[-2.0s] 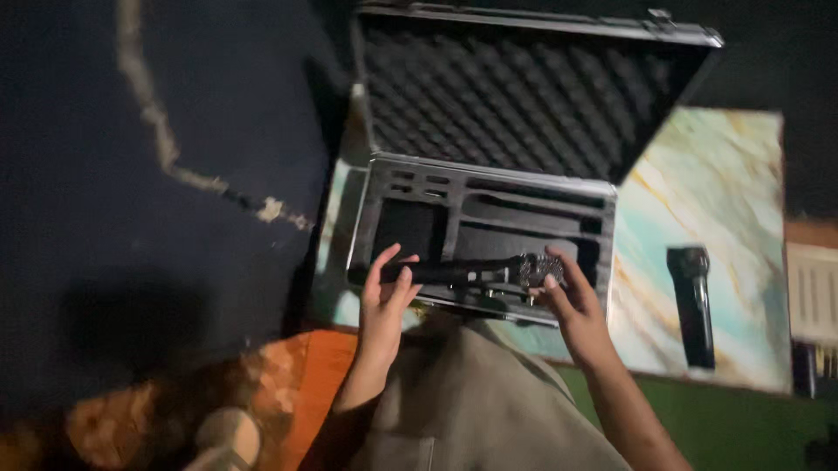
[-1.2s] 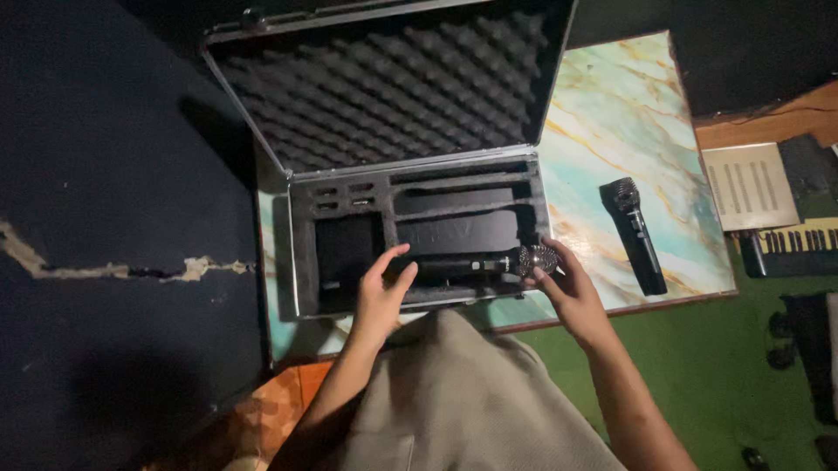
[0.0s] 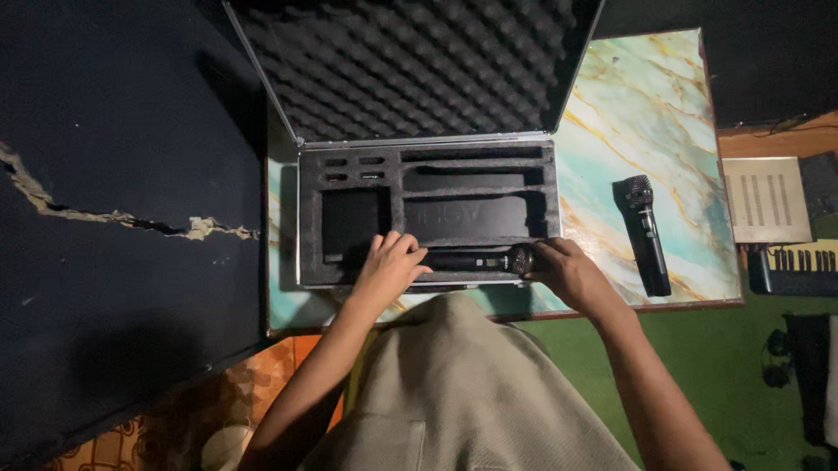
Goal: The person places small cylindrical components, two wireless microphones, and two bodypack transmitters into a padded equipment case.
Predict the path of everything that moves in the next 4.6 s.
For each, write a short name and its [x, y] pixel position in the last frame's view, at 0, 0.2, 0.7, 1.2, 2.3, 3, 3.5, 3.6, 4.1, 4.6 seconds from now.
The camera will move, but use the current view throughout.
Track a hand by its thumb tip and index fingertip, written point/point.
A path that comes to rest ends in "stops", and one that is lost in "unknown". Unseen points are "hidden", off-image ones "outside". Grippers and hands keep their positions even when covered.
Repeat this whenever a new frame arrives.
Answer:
left hand: [430, 271]/[424, 252] [429, 272]/[423, 254] [430, 272]/[424, 255] [447, 278]/[440, 230] [441, 282]/[434, 237] [405, 265]/[388, 194] [398, 265]/[390, 204] [400, 263]/[391, 203] [411, 256]/[405, 199] [504, 270]/[511, 221]
right hand: [532, 275]/[531, 242] [531, 275]/[530, 245] [530, 278]/[529, 243] [513, 287]/[527, 226] [519, 279]/[532, 232] [547, 263]/[565, 207] [559, 265]/[575, 218] [561, 265]/[579, 218] [572, 282]/[596, 236] [648, 350]/[695, 319]

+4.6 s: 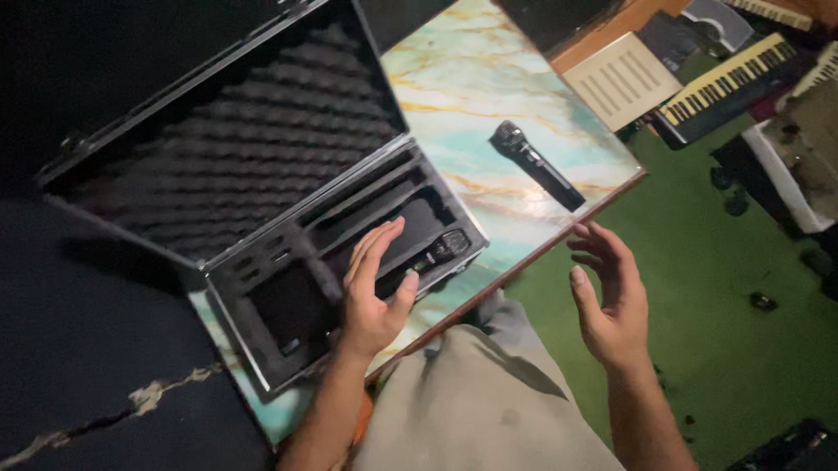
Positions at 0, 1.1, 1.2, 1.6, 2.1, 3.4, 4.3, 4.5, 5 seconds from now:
black wireless microphone: [540, 166] [542, 165] [538, 166] [541, 169] [577, 138] [552, 172] [398, 173] [388, 155] [384, 139]
left hand: [413, 271]/[397, 225] [517, 166]/[538, 135] [513, 165]/[535, 136] [515, 154]/[536, 137] [534, 139]/[552, 104] [505, 211]/[483, 167] [353, 225]/[315, 190] [342, 205]/[305, 169] [339, 184]/[303, 146]
right hand: [574, 272]/[594, 226] [574, 179]/[584, 141] [565, 187]/[576, 151] [560, 202]/[564, 170] [603, 166]/[608, 132] [605, 179]/[611, 138] [454, 167]/[447, 125] [448, 146]/[440, 110] [446, 124]/[434, 90]

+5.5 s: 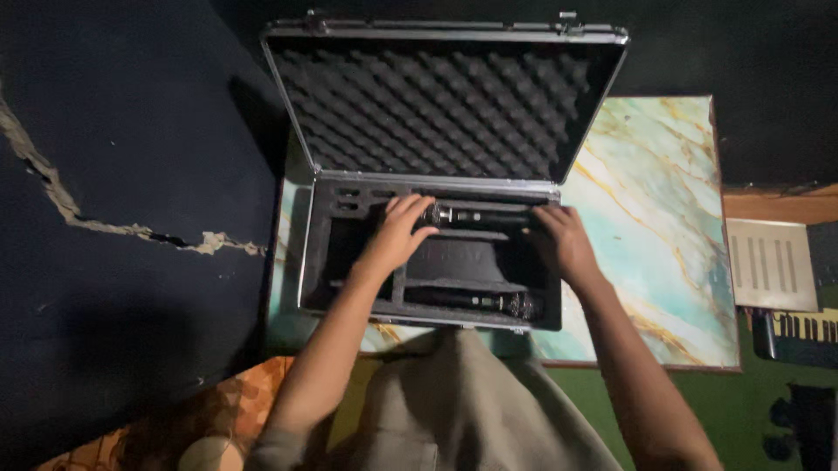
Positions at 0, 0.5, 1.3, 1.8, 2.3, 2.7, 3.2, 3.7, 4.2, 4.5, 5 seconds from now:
left hand: [436, 230]/[433, 198] [433, 241]/[429, 211] [436, 236]/[434, 206] [444, 242]/[430, 202] [444, 244]/[431, 207] [446, 243]/[434, 201] [454, 227]/[441, 179] [386, 262]/[383, 205] [391, 269]/[388, 215] [396, 281]/[401, 224] [454, 342]/[469, 288]
right hand: [528, 233]/[533, 208] [518, 243]/[520, 222] [516, 242]/[521, 216] [503, 246]/[517, 210] [512, 242]/[516, 212] [515, 249]/[519, 207] [525, 235]/[540, 199] [582, 286]/[597, 237] [590, 296]/[607, 253] [606, 334]/[630, 295] outside/[662, 448]

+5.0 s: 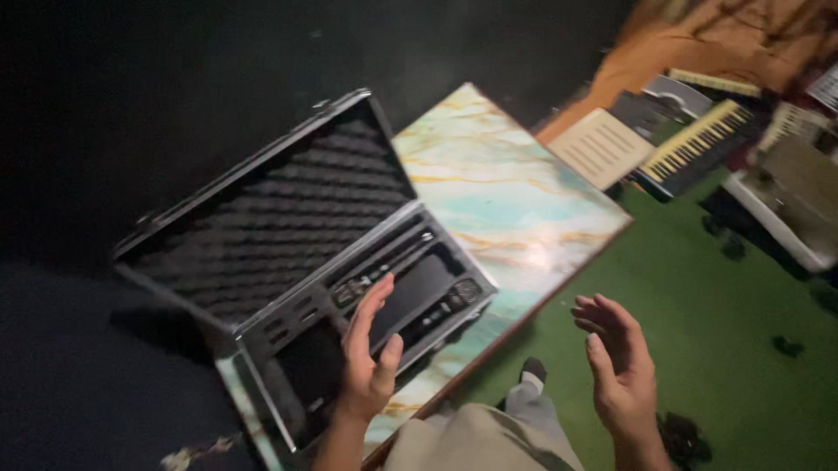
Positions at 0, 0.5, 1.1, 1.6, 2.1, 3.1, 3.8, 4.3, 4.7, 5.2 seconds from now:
left hand: [398, 332]/[387, 284] [601, 381]/[601, 321] outside outside outside outside outside outside outside outside
right hand: [591, 338]/[599, 299] outside/[810, 458] outside outside outside outside outside outside outside outside

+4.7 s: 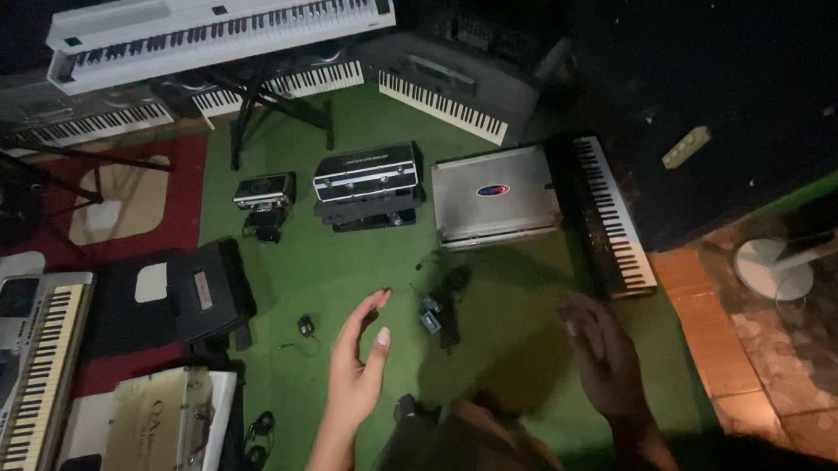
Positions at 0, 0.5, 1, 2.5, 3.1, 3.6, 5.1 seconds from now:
black bodypack transmitter with belt clip: [429, 321] [429, 321] [429, 321] [424, 332] [426, 331] [421, 331] [452, 387]
black bodypack transmitter with display: [432, 306] [432, 306] [432, 306] [430, 314] [431, 312] [429, 314] [485, 361]
left hand: [385, 336]/[378, 298] [382, 331]/[378, 294] [381, 328]/[379, 300] [430, 334]/[414, 326] [436, 330]/[430, 327] [430, 329]/[418, 330] [455, 379]/[447, 356]
right hand: [573, 322]/[570, 300] [568, 335]/[563, 302] [559, 326]/[555, 303] [439, 316]/[441, 306] [428, 313]/[438, 308] [429, 322]/[432, 309] [495, 363]/[482, 348]

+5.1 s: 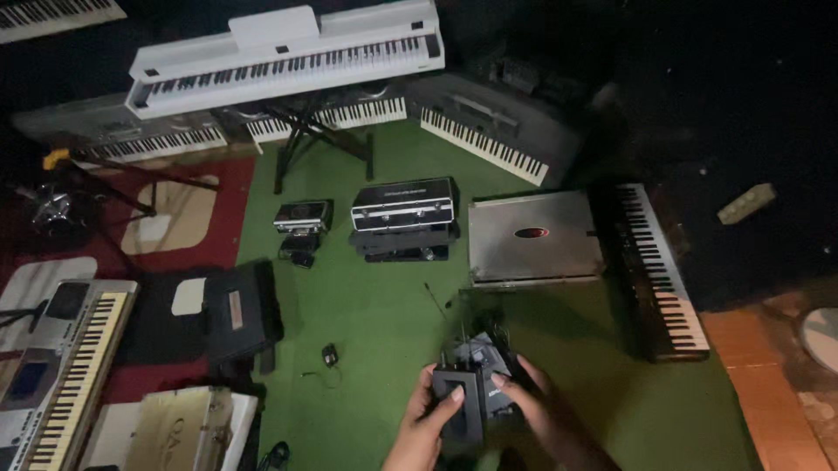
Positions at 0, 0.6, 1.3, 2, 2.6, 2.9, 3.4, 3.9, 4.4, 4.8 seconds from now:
black bodypack transmitter with belt clip: [457, 403] [474, 418] [473, 410] [586, 451] outside outside outside outside outside outside
black bodypack transmitter with display: [492, 375] [511, 389] [519, 398] [644, 461] outside outside outside outside outside outside
left hand: [458, 392]/[453, 368] [470, 403]/[474, 365] [473, 392]/[479, 375] [591, 430]/[604, 414] outside outside outside outside outside outside
right hand: [503, 379]/[492, 363] [516, 401]/[517, 374] [532, 408]/[526, 388] outside/[657, 470] outside outside outside outside outside outside

